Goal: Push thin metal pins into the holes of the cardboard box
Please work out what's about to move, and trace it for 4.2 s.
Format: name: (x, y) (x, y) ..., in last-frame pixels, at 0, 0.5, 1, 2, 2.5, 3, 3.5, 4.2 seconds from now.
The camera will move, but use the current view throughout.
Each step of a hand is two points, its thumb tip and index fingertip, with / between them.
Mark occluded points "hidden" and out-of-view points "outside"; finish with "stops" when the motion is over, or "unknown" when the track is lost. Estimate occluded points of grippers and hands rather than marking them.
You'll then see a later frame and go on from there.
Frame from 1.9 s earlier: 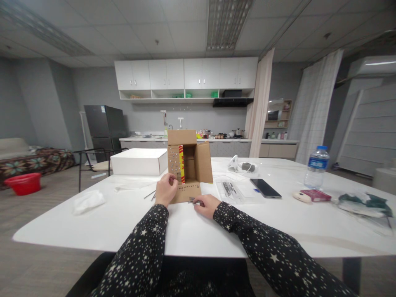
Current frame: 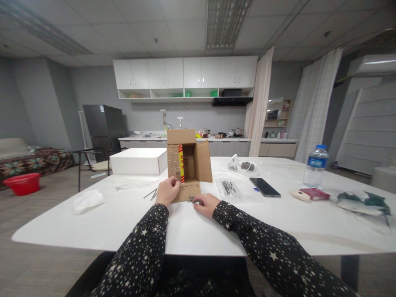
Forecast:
thin metal pin: hidden hidden hidden hidden (190, 198) (190, 188) (181, 178) (177, 178)
left hand: (178, 183)/(179, 184) (179, 184)/(181, 184) (192, 197)/(193, 197) (191, 200)/(192, 198) (191, 200)/(191, 200) (190, 191)/(190, 191) (182, 180)/(183, 178) (176, 179)/(177, 178)

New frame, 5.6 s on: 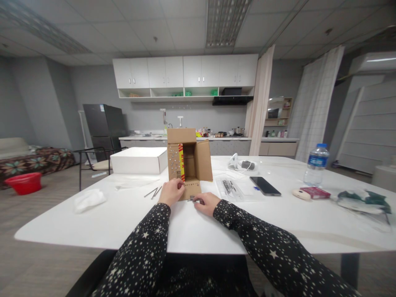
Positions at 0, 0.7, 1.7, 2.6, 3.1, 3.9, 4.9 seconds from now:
thin metal pin: hidden hidden (188, 183) (180, 177) (179, 177) (184, 183) (183, 185)
left hand: (184, 186)/(185, 186) (193, 197)/(193, 198) (189, 183)/(189, 184) (180, 177)/(181, 177) (178, 177)/(180, 177) (184, 184)/(185, 185) (182, 188)/(184, 186)

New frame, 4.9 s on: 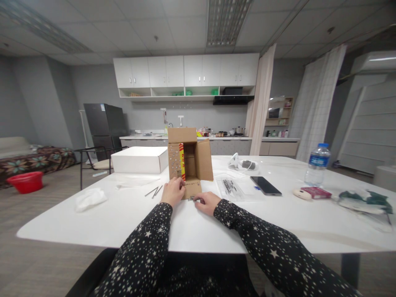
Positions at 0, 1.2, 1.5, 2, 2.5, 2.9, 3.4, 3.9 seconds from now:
thin metal pin: hidden hidden (192, 191) (187, 182) (180, 179) (177, 179) (182, 180) (184, 181)
left hand: (183, 187)/(184, 186) (193, 197)/(192, 198) (192, 192)/(192, 192) (186, 183)/(187, 182) (180, 180)/(179, 179) (178, 180)/(177, 178) (182, 181)/(183, 179) (184, 182)/(185, 182)

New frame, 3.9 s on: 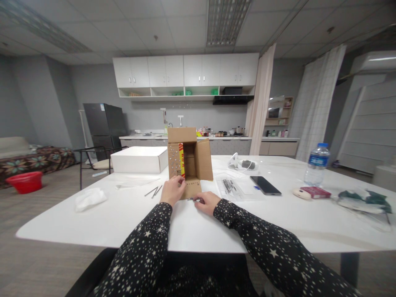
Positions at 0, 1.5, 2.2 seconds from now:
left hand: (184, 182)/(185, 182) (193, 198)/(194, 198) (192, 194)/(191, 194)

